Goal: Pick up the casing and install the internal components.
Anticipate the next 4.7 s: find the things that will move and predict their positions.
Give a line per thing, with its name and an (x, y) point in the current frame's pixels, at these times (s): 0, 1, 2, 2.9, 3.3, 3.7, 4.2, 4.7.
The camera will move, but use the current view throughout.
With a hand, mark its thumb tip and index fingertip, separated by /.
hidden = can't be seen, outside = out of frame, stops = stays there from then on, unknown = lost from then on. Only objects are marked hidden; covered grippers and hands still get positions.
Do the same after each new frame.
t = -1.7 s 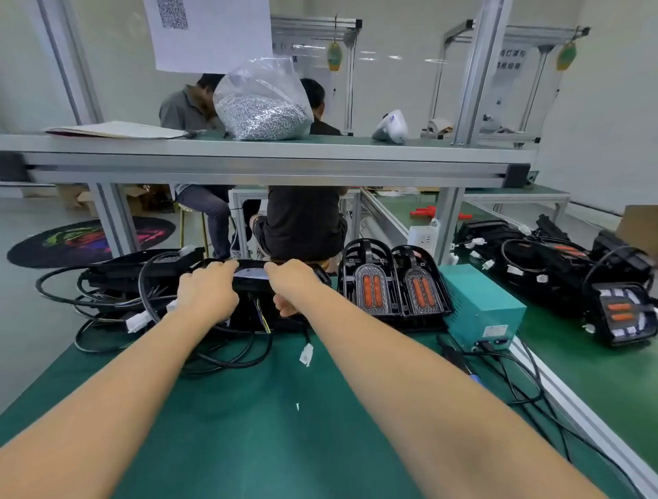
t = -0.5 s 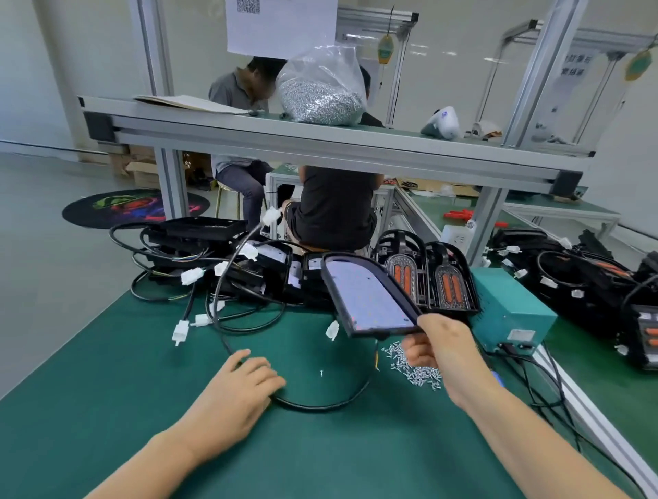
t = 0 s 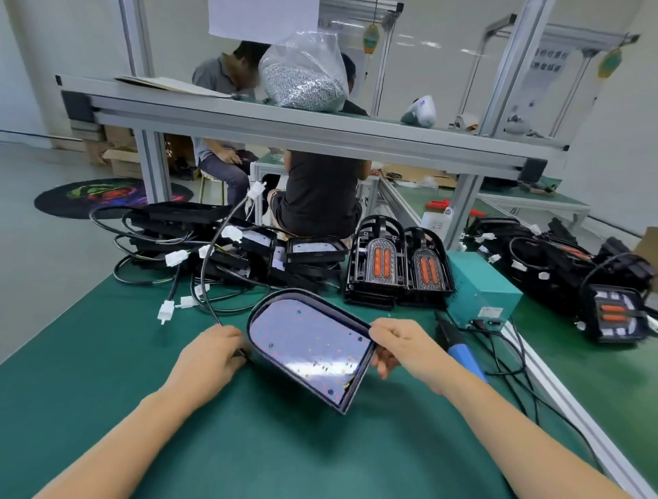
black lamp casing with LED board and cable: (311, 346) (321, 348) (322, 347) (317, 343) (318, 345) (324, 353) (333, 354) (331, 348)
black insert with orange reflector strips: (379, 259) (379, 259) (374, 253) (328, 343) (328, 347) (330, 353) (337, 355) (336, 349)
left hand: (244, 352)/(252, 346) (282, 325)/(292, 325) (277, 312)/(294, 315) (278, 309)/(304, 313) (288, 304)/(310, 313) (300, 310)/(294, 314) (328, 303)/(323, 295) (402, 313)/(409, 321)
right hand: (369, 332)/(369, 348) (373, 300)/(383, 298) (341, 268)/(399, 245) (333, 401)/(348, 317) (321, 399)/(345, 320) (325, 388)/(340, 325) (456, 360)/(473, 354) (447, 366)/(470, 362)

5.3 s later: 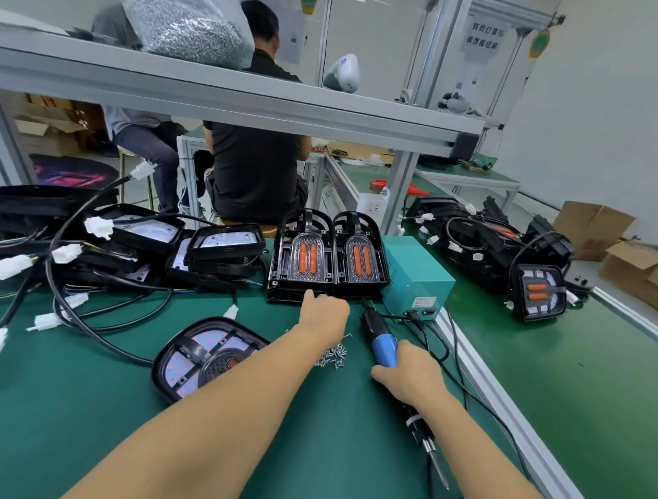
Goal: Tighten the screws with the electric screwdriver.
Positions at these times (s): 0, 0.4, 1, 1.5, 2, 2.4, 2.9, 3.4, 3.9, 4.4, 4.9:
black lamp casing with LED board and cable: (214, 362) (214, 362) (214, 362) (214, 362) (214, 362) (214, 362) (214, 362) (214, 362) (234, 382) (242, 379) (246, 378)
black insert with orange reflector strips: (220, 365) (220, 365) (220, 365) (220, 365) (220, 365) (220, 365) (220, 365) (220, 365) (241, 382) (247, 382) (251, 381)
blue and black electric screwdriver: (389, 355) (448, 310) (379, 272) (359, 274) (340, 283) (372, 276) (370, 278) (369, 285) (357, 305) (344, 308) (335, 313)
small silver screw: hidden hidden (239, 342) (236, 342) (224, 337) (243, 333) (245, 336) (235, 334) (270, 369) (273, 371) (273, 377)
left hand: (330, 316)/(334, 323) (309, 306)/(307, 300) (235, 352)/(246, 349) (231, 354)/(242, 350) (253, 344)/(257, 345) (246, 343)/(246, 339) (244, 345)/(248, 341) (251, 346)/(246, 311) (217, 330)/(182, 320) (230, 342)/(189, 309) (230, 343)/(195, 311)
right hand: (378, 366)/(399, 361) (425, 295)/(429, 283) (377, 227)/(395, 222) (359, 232)/(376, 221) (338, 244)/(365, 231) (371, 238)/(388, 227) (368, 241)/(384, 227) (370, 250)/(389, 237) (360, 278)/(379, 257) (348, 282)/(366, 261) (341, 284)/(354, 263)

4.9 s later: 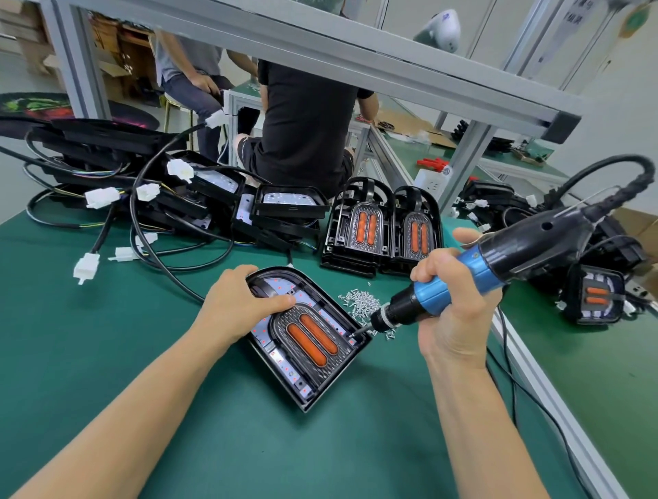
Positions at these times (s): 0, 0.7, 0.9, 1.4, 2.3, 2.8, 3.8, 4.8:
blue and black electric screwdriver: (459, 281) (459, 281) (453, 282) (445, 280) (432, 287) (513, 290) (500, 288) (531, 282)
left hand: (293, 298)/(257, 264) (295, 299)/(270, 274) (296, 299)/(271, 274) (300, 298)/(276, 273) (301, 298)/(278, 279) (283, 304)/(252, 291) (332, 278)/(336, 283) (339, 263)/(348, 258)
right hand: (429, 255)/(454, 235) (431, 256)/(456, 235) (424, 259)/(449, 235) (410, 267)/(429, 232) (390, 279)/(418, 264) (497, 254)/(527, 245) (488, 255)/(508, 250) (518, 246)/(549, 240)

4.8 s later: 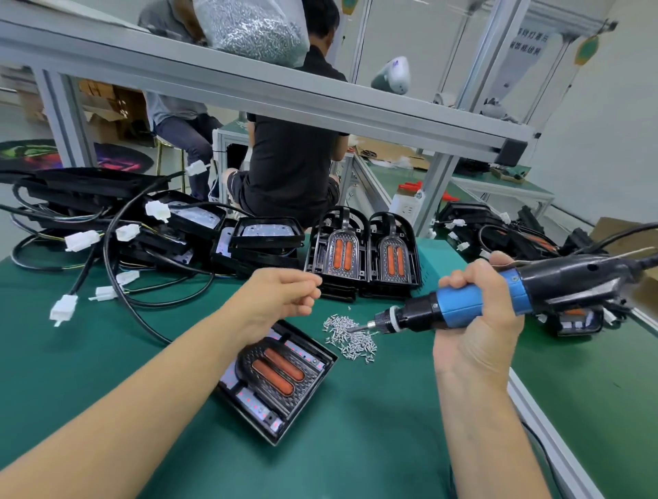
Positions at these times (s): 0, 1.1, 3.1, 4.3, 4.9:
blue and black electric screwdriver: (481, 299) (378, 265) (454, 302) (463, 286) (392, 277)
left hand: (313, 290)/(320, 285) (242, 321)/(252, 316) (327, 321)/(331, 326) (298, 327)/(294, 325) (246, 334)/(242, 334)
right hand: (466, 265)/(492, 259) (358, 230)/(381, 220) (438, 268)/(461, 268) (447, 244)/(465, 247) (377, 238)/(396, 232)

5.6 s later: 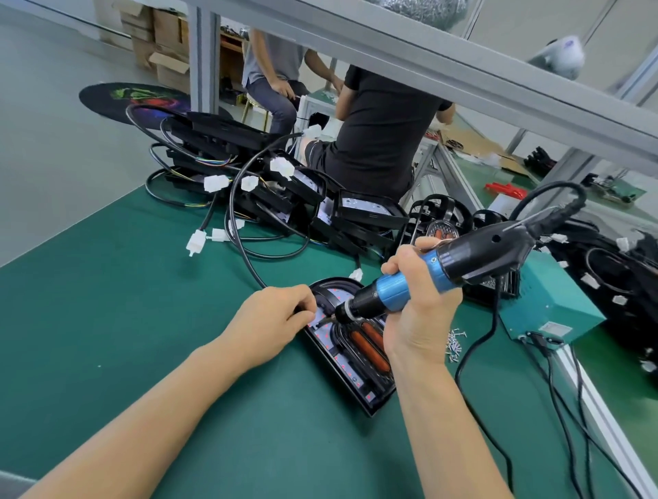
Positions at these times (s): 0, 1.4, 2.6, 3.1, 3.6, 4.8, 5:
black lamp casing with LED board and cable: (355, 340) (366, 346) (366, 346) (366, 346) (366, 346) (360, 341) (360, 343)
blue and black electric screwdriver: (416, 281) (623, 361) hidden (633, 354) (598, 364) (517, 371) (516, 375)
left hand: (311, 310)/(312, 316) (415, 327)/(421, 327) (439, 323)/(443, 327) (427, 321)/(427, 321) (407, 317)/(406, 318) (304, 298)/(307, 285) (304, 298)/(308, 287)
right hand: (395, 250)/(417, 243) (590, 316)/(622, 322) unknown

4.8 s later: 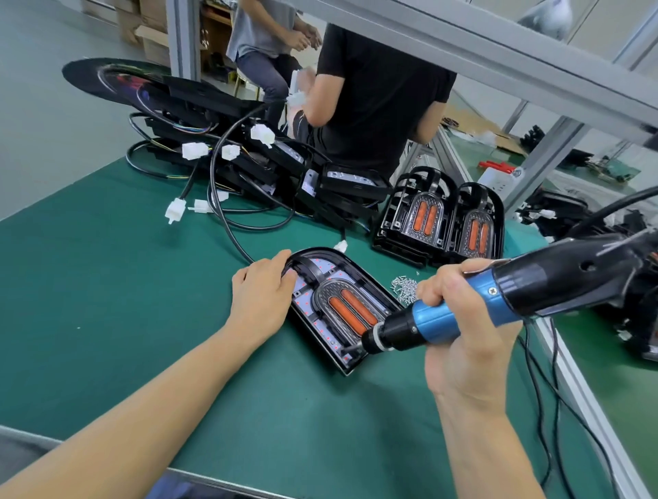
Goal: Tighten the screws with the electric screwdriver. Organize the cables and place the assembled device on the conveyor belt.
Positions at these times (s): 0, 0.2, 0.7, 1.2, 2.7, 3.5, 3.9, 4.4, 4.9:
blue and black electric screwdriver: (465, 308) (463, 311) (502, 323) outside (498, 368) (502, 352) stops
left hand: (286, 267)/(290, 254) (286, 266)/(291, 256) (286, 268)/(290, 255) (287, 269)/(289, 252) (283, 270)/(289, 253) (230, 145)/(228, 129) (232, 147)/(217, 138) (238, 138)/(243, 130) (285, 224)/(297, 220)
right hand: (435, 277)/(466, 273) (432, 278)/(461, 277) (476, 278)/(491, 266) (648, 293)/outside (479, 327)/(476, 331) (339, 301)/(358, 287) (338, 301)/(362, 301) (339, 301)/(367, 278) (357, 282)/(363, 232)

